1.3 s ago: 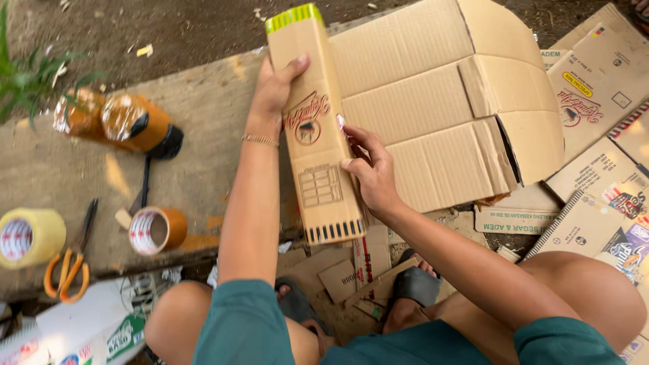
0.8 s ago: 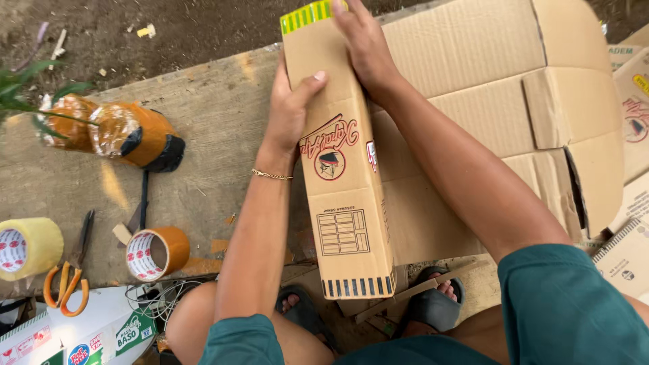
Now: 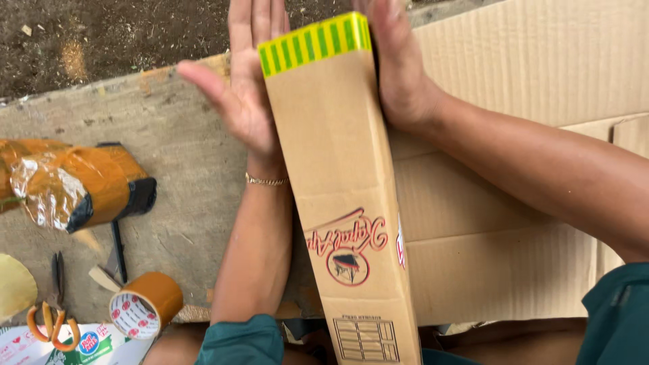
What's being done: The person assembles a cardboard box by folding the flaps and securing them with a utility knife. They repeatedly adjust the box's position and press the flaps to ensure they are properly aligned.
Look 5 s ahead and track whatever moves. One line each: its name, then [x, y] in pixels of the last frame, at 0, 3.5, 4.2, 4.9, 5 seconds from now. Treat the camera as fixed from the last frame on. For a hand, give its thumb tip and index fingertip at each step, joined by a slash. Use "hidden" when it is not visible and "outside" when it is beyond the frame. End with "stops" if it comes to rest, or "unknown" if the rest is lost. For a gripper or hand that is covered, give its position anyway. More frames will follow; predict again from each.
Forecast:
long folded cardboard box: [343, 208] [449, 120] [438, 204] [384, 174] [363, 183]
flat creased cardboard sheet: [537, 132] [585, 144] stops
left hand: [184, 76]/outside [438, 16]/[434, 11] [408, 299]/[373, 202] [377, 289]/[337, 199] [366, 294]/[320, 210]
right hand: [396, 16]/outside [490, 109]/[504, 28] [519, 280]/[488, 179] [421, 227]/[425, 148] [408, 225]/[408, 150]

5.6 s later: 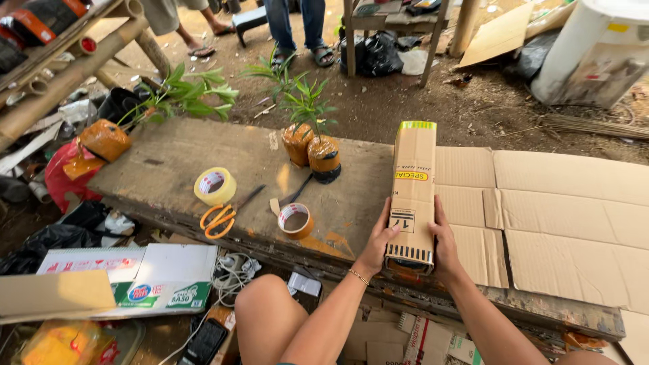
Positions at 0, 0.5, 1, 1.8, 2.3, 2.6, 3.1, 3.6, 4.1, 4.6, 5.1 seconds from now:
left hand: [396, 225]/[391, 199] [392, 217]/[397, 199] [407, 217]/[400, 192] [410, 214]/[407, 199] [410, 196]/[406, 181] [415, 191]/[409, 176] [410, 186]/[400, 166] [413, 189]/[398, 175] [403, 190]/[398, 180] [398, 201]/[396, 188] [397, 219]/[393, 197]
right hand: [432, 224]/[435, 197] [458, 220]/[441, 213] [452, 219]/[438, 206] [429, 202]/[434, 199] [441, 207]/[449, 187] [424, 207]/[440, 178] [420, 195]/[435, 172] [406, 147]/[417, 130] [413, 131]/[426, 128] [429, 207]/[440, 186] [452, 218]/[435, 207]

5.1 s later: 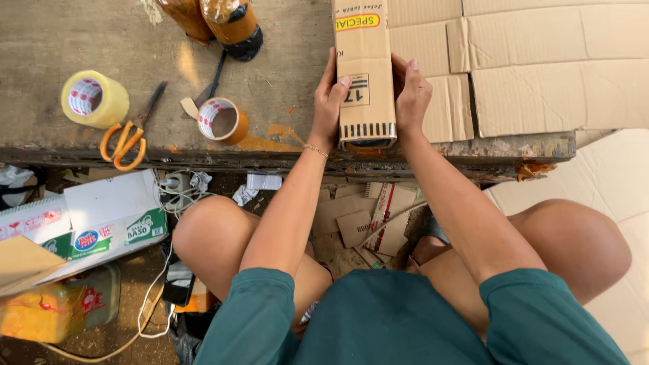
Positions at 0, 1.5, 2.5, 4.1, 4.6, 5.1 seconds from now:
long folded cardboard box: [363, 46] [356, 62] [355, 42] [363, 76] [354, 67] [351, 43]
flat creased cardboard sheet: [517, 51] [516, 39] [477, 101] [477, 101] [477, 101] [455, 90]
left hand: [345, 81]/[336, 52] [330, 30]/[329, 7] [342, 93]/[332, 64] [407, 146]/[379, 61] [381, 140]/[362, 60] [379, 147]/[377, 60]
right hand: [411, 64]/[388, 53] [390, 22]/outside [382, 56]/[383, 26] [446, 129]/[448, 93] unknown

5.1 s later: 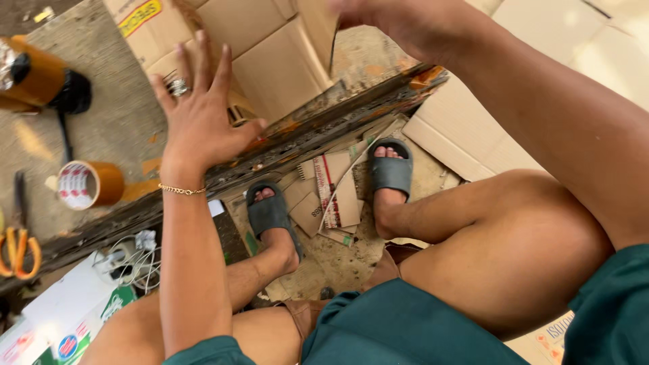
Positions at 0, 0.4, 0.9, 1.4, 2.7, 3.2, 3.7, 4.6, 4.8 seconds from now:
long folded cardboard box: [164, 39] [228, 104] [173, 31] [178, 35] [205, 25] [213, 35] [217, 54] [200, 39] [203, 37]
flat creased cardboard sheet: [289, 35] [147, 33] outside outside stops
left hand: [261, 130]/[202, 43] [252, 118]/[232, 82] [153, 59]/[116, 41] [170, 47]/[148, 12] [190, 42]/[178, 16] [171, 83]/[193, 59] [191, 95]/[196, 56] [219, 113]/[197, 73] [198, 83]/[184, 59]
right hand: outside [277, 93]/[262, 36] outside/[412, 27] [256, 32]/[252, 17] [241, 62]/[241, 7] [252, 65]/[241, 6] [272, 35]/[246, 25] [256, 114]/[241, 36] [251, 66]/[243, 19]

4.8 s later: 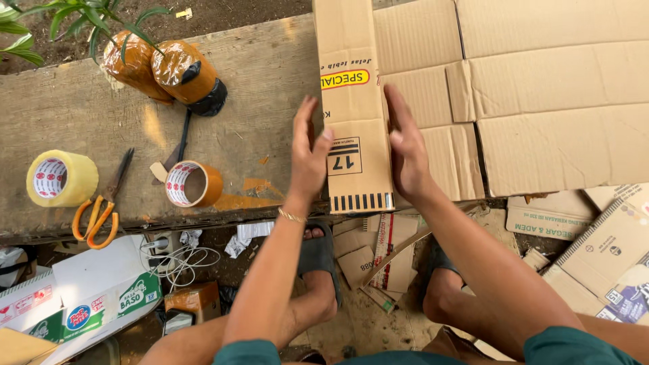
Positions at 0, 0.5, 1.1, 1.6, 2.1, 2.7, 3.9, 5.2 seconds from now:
flat creased cardboard sheet: [517, 91] [511, 84] [547, 87] [558, 111] stops
American flag utility knife: hidden hidden hidden hidden [536, 10] [520, 43] [398, 43] [410, 111]
left hand: [324, 126]/[313, 99] [328, 56]/[316, 29] [311, 45]/[309, 26] [311, 130]/[324, 96] [332, 139]/[322, 101] [350, 66]/[345, 18] [345, 69]/[342, 31] [363, 61]/[358, 25]
right hand: [393, 135]/[390, 87] [377, 26]/[373, 3] [369, 46]/[368, 29] [395, 115]/[379, 79] [382, 118]/[375, 87] [529, 45]/[496, 28] [397, 70]/[400, 35] [416, 106]/[407, 103]

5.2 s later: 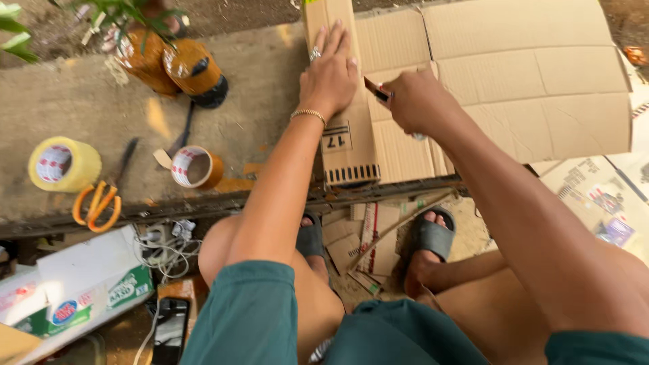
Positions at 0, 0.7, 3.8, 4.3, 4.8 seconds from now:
long folded cardboard box: [342, 81] [337, 92] [381, 143] [393, 141] [390, 122]
American flag utility knife: [390, 101] hidden [490, 117] stops
left hand: [350, 62]/[345, 32] [344, 54]/[308, 45] unknown
right hand: [395, 100]/[388, 98] [417, 254]/[397, 225] [394, 79]/[392, 91] [416, 76]/[423, 89] [419, 107]/[404, 102]

